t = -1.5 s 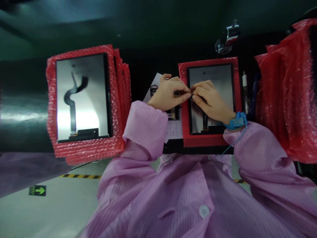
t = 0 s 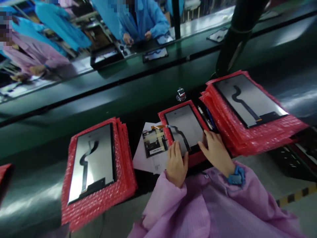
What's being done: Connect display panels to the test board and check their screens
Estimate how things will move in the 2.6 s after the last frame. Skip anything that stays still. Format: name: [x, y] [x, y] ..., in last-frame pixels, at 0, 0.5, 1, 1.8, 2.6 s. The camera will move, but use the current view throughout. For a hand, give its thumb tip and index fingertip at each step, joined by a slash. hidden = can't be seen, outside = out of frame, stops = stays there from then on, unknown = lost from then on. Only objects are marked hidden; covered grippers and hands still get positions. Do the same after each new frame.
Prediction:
tablet display panel: [186, 129] [178, 129] [154, 138] [166, 134] [172, 128]
left hand: [186, 152]/[180, 141] [168, 141]/[172, 141] [145, 142]/[146, 128] [165, 134]/[157, 120] [168, 151]/[163, 143]
right hand: [199, 142]/[201, 132] [188, 149]/[186, 133] [160, 164]/[158, 146] [171, 127]/[160, 118] [176, 125]/[159, 117]

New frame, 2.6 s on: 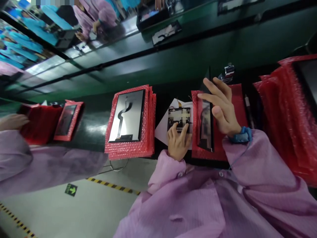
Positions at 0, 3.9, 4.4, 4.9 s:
tablet display panel: [206, 112] [190, 111] [191, 111] [209, 122]
left hand: [188, 134]/[186, 125] [183, 139]/[188, 135] unknown
right hand: [214, 110]/[195, 95] [182, 131]/[174, 111] [185, 132]/[176, 111] [214, 119]/[200, 116]

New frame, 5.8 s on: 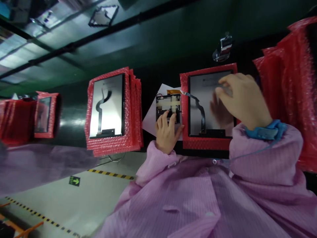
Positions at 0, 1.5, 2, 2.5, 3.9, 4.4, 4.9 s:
curved black flex cable: [200, 108] [198, 104] [203, 99] [203, 101] [234, 115] [230, 109] [225, 116]
orange test board ribbon cable: [173, 91] [167, 90] [169, 79] stops
left hand: [181, 124]/[175, 116] [179, 91]/[179, 96] [195, 117]/[202, 108] [197, 119]/[206, 115] [199, 138]/[197, 138] stops
right hand: [216, 90]/[216, 88] [203, 91]/[199, 95] [204, 133]/[203, 133] [202, 132]/[203, 131] [210, 116]/[209, 120] [203, 122]/[202, 123] [202, 123]/[202, 124]

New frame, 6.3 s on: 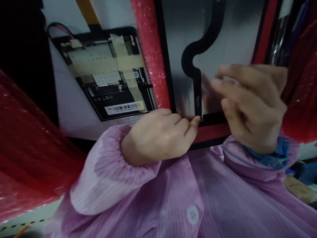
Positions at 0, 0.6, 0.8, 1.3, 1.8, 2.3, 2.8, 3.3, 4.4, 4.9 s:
curved black flex cable: [189, 56] [189, 56] [192, 56] [202, 66] [211, 66] [206, 65] [209, 61] hidden [198, 101] [200, 108]
orange test board ribbon cable: [88, 11] [88, 11] [88, 11] [88, 11] [88, 11] [88, 11] [88, 11] hidden [126, 26] [137, 50]
left hand: [195, 124]/[189, 126] [191, 120]/[188, 124] [187, 125]/[197, 122] [186, 131]/[194, 118] [192, 133]/[199, 117] [190, 130]/[196, 115] outside unknown
right hand: [222, 101]/[207, 83] [210, 118]/[191, 108] [212, 116]/[192, 108] [210, 114]/[187, 107] [213, 114]/[190, 107] [214, 113]/[192, 107] [221, 26]/[225, 30] unknown

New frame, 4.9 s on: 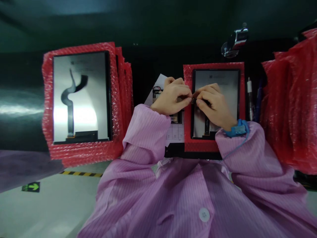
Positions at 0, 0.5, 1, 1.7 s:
curved black flex cable: [206, 118] [206, 117] [206, 118] [209, 108]
orange test board ribbon cable: [182, 97] [183, 98] [183, 98] [186, 88]
left hand: [191, 98]/[186, 102] [191, 99]/[187, 103] [193, 100]/[189, 103] [180, 110]/[183, 109]
right hand: [196, 100]/[197, 106] [195, 101]/[196, 107] [195, 101]/[195, 106] [234, 115]/[232, 106]

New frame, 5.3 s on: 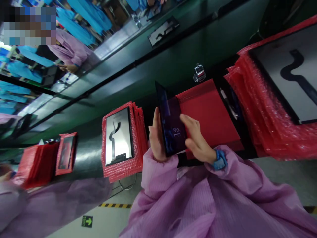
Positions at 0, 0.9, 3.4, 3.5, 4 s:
tablet display panel: [171, 120] [175, 112] [180, 114] [180, 116] [184, 114]
right hand: [185, 144]/[179, 117] [189, 122]/[189, 101] [190, 103]/[193, 93] [183, 121]/[184, 92] [183, 115]/[178, 114]

